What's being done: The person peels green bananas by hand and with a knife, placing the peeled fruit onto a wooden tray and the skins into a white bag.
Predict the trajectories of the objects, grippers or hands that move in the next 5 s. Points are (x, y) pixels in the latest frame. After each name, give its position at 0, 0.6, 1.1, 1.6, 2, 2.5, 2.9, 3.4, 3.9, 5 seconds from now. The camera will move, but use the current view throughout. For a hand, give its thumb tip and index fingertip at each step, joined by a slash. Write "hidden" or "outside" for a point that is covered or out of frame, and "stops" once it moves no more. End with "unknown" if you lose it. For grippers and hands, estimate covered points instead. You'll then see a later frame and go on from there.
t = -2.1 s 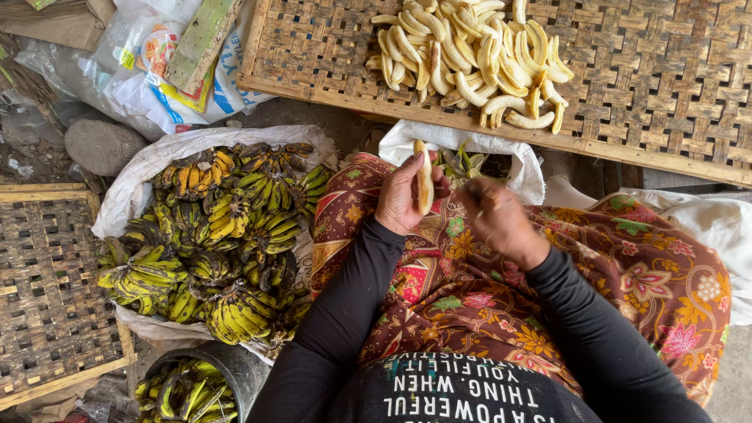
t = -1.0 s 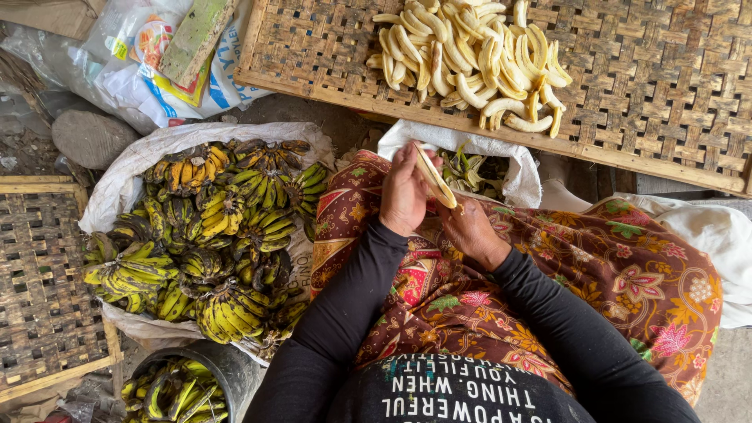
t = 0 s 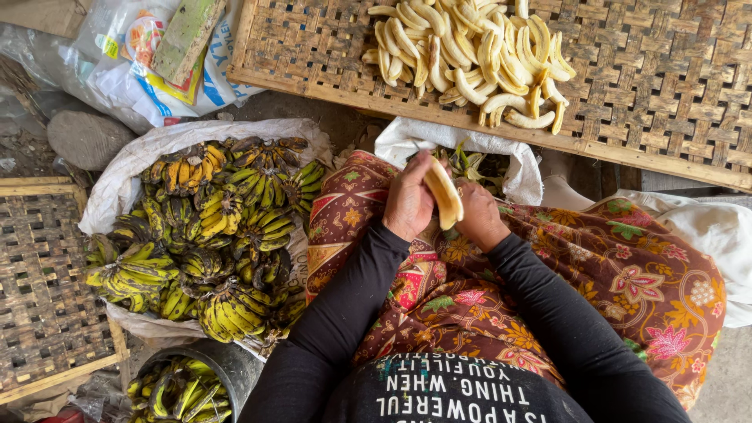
black-handled knife: hidden (511, 157) (498, 160) (487, 163) (472, 167) (460, 165) (440, 163) (482, 177) (494, 177) (461, 199)
peeled banana: (444, 193) (481, 65) hidden hidden hidden hidden hidden hidden hidden hidden
small green banana: hidden hidden hidden hidden (288, 183) (276, 161) (424, 162) (451, 178) (415, 157) (423, 167)
left hand: (425, 158)/(432, 155) (472, 54)/(469, 52) (292, 173)/(277, 164) (304, 184)/(289, 174) (304, 191)/(295, 187) (287, 168)/(284, 156) (420, 176)/(411, 147) (451, 184)/(444, 159) (427, 169)/(427, 158) (418, 162)/(425, 156)
right hand: (449, 208)/(458, 192) (506, 156)/(509, 167) (499, 166)/(505, 177) (483, 178)/(489, 183) (466, 172)/(476, 177) (472, 159)/(472, 147) (447, 175)/(453, 134) (483, 183)/(480, 157) (499, 160)/(487, 176) (450, 193)/(442, 173)

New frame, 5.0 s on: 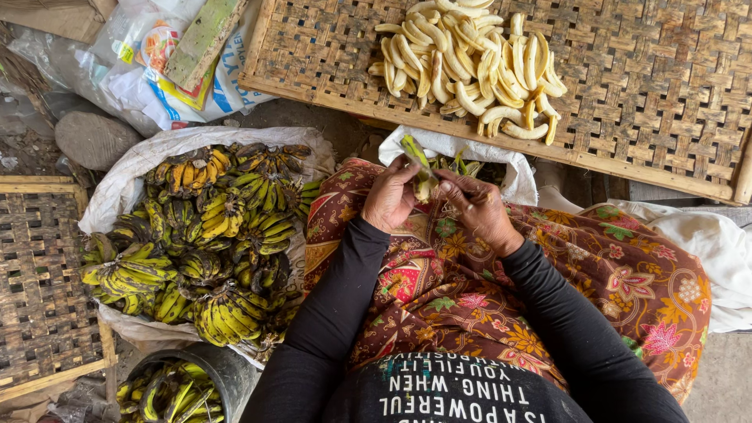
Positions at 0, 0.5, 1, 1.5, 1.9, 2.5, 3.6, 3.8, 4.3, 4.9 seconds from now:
black-handled knife: (452, 194) (438, 198) (522, 156) (475, 160) (439, 178) (448, 180) (463, 174) (472, 171) (457, 183) (489, 159)
small green banana: (418, 165) (422, 168) (426, 182) (430, 186) (429, 184) (432, 181) (434, 186) (431, 181) (428, 185) (429, 190)
left hand: (413, 161)/(420, 156) (421, 167)/(428, 160) (428, 178)/(435, 174) (434, 185)/(439, 162) (431, 179)/(426, 150) (436, 181)/(427, 156) (429, 180)/(431, 160) (423, 174)/(426, 156) (436, 181)/(428, 173) (427, 189)/(426, 156)
right hand: (443, 188)/(436, 170) (428, 208)/(434, 181) (497, 151)/(497, 149) (471, 167)/(474, 154) (437, 186)/(440, 153) (447, 177)/(442, 156) (450, 175)/(451, 176) (450, 178)/(448, 179) (445, 185)/(449, 179) (469, 170)/(469, 169)

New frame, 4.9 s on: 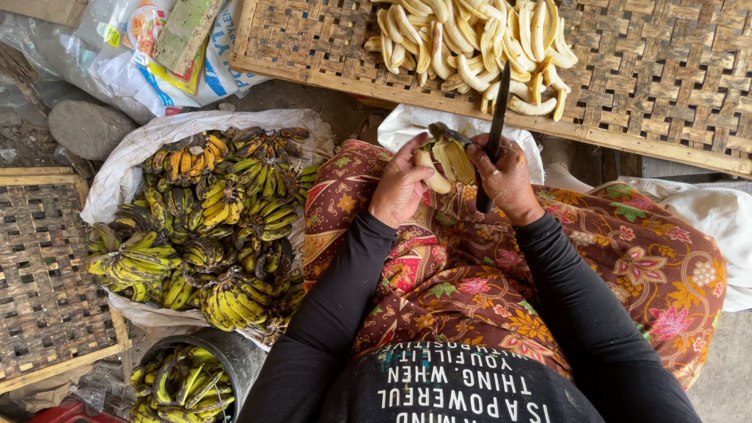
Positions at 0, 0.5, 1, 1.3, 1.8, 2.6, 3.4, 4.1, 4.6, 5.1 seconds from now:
black-handled knife: (495, 137) (466, 161) (439, 183) (437, 179) (432, 169) (598, 115) (533, 151) (496, 171) (497, 173) (501, 178)
small green banana: (431, 172) (419, 165) (416, 151) (420, 153) (421, 153) (497, 90) hidden hidden hidden hidden
banana bunch stalk: hidden hidden hidden hidden hidden hidden hidden hidden (302, 193) (319, 208)
left hand: (429, 170)/(427, 136) (411, 148)/(413, 133) (404, 140)/(407, 125) (410, 145)/(415, 130) (416, 146)/(421, 125) (515, 105)/(489, 68) (335, 170)/(327, 174) (292, 201)/(295, 184) (316, 204)/(315, 196) (325, 205)/(319, 200)
right hand: (473, 150)/(473, 148) (443, 189)/(443, 192) (437, 202)/(438, 194) (434, 191)/(433, 185) (434, 195)/(437, 196) (570, 109)/(559, 121) (500, 171)/(505, 174) (487, 175)/(495, 180) (488, 176)/(498, 184) (490, 179)/(500, 186)

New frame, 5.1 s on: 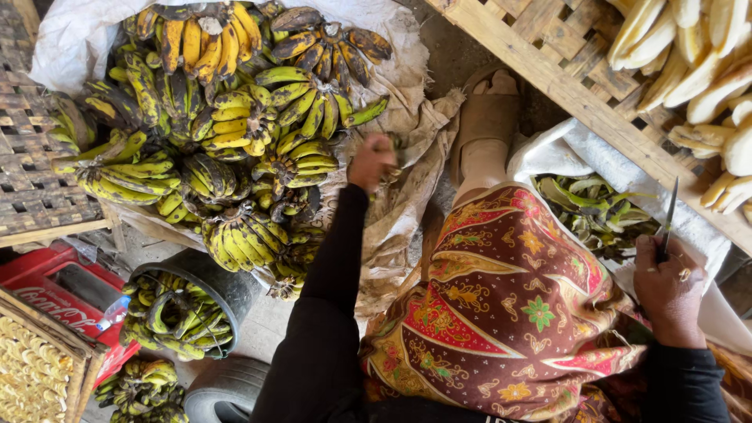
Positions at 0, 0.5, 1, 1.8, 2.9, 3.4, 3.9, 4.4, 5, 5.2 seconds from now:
black-handled knife: (663, 247) (676, 241) (709, 237) hidden (736, 409) outside outside (733, 300) outside (751, 289)
dark-skinned banana: hidden (389, 172) (384, 166) (379, 159) (711, 305) (692, 281) (660, 274) (700, 275) (697, 271) (692, 259)
banana bunch stalk: (385, 159) (359, 155) hidden hidden hidden hidden hidden hidden hidden hidden
left hand: (394, 156)/(389, 149) (342, 146)/(347, 132) (641, 234)/(687, 172) (387, 165)/(374, 154) (750, 287)/(751, 236) (720, 263)/(750, 228) (691, 264)/(704, 252) (724, 241)/(743, 230) (706, 230)/(731, 215) (694, 210)/(715, 202)
right hand: (646, 241)/(651, 254) (656, 239)/(657, 248) (683, 229)/(688, 232) (608, 229)/(613, 228) outside (732, 340)/(725, 296) outside (727, 308)/(721, 277) (750, 291)/(712, 286) (708, 298)/(680, 291)

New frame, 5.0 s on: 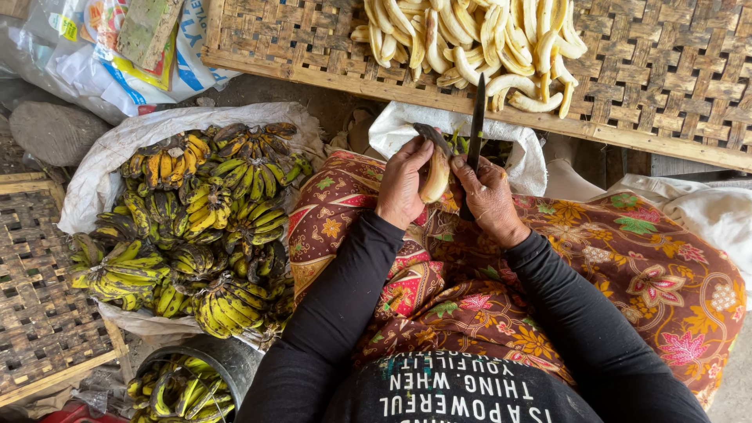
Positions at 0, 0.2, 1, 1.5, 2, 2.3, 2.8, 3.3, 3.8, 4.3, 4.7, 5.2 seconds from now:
black-handled knife: (475, 147) (461, 160) (475, 155) (460, 176) (458, 167) (465, 160) (470, 177) (455, 185) (449, 175) (444, 174) (438, 177) (431, 181)
dark-skinned banana: (436, 165) (429, 160) (440, 155) (429, 146) (445, 155) (447, 161) (423, 144) stops
left hand: (427, 143)/(437, 132) (416, 136)/(427, 129) (449, 170)/(446, 146) (446, 164)/(427, 134) (449, 172)/(442, 142) (451, 176)/(453, 149) (416, 134)/(418, 122) (413, 131)/(420, 121) (416, 133)/(428, 120) (422, 136)/(437, 126) stops
right hand: (457, 159)/(452, 170) (443, 173)/(442, 182) (461, 167)/(460, 163) (458, 181)/(464, 172) (458, 179)/(467, 137) (465, 188)/(464, 155) (464, 180)/(464, 159) (448, 198)/(448, 185) (451, 194)/(453, 190) (445, 217)/(437, 201) (438, 219)/(431, 219) (438, 228)/(426, 206)

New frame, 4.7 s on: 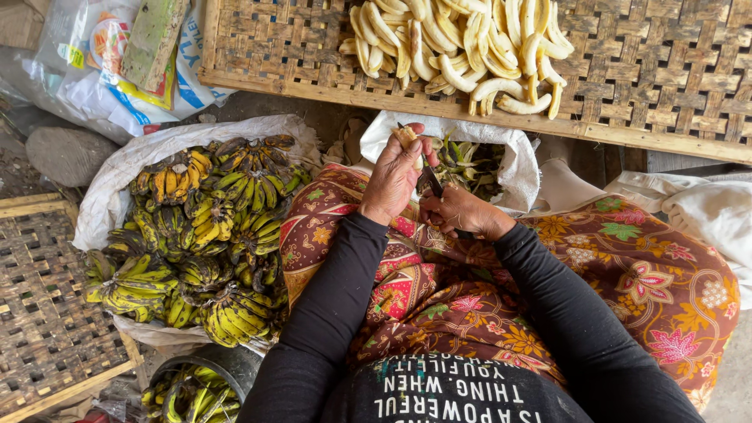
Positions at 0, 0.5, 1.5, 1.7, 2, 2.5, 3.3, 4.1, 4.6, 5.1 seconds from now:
black-handled knife: (431, 179) (426, 183) (528, 142) (527, 149) (533, 152) (464, 177) hidden (495, 185) (501, 199) (498, 176)
dark-skinned banana: (410, 147) (411, 147) (470, 101) hidden hidden hidden hidden hidden hidden hidden
small green banana: hidden hidden hidden hidden hidden (296, 246) (345, 140) (470, 172) (463, 184) (437, 172)
left hand: (415, 142)/(424, 130) (414, 137)/(422, 131) (471, 110)/(465, 89) (469, 87)/(468, 75) (459, 27)/(461, 18) (304, 251)/(290, 251) (363, 153)/(354, 140) (456, 186)/(454, 166) (470, 192)/(461, 174) (431, 154)/(429, 147)
right hand: (433, 220)/(426, 221) (435, 228)/(422, 208) (510, 133)/(503, 145) (509, 142)/(504, 154) (514, 156)/(511, 151) (465, 185)/(469, 174) (494, 169)/(488, 148) (496, 193)/(492, 166) (507, 180)/(498, 193) (506, 180)/(508, 149)

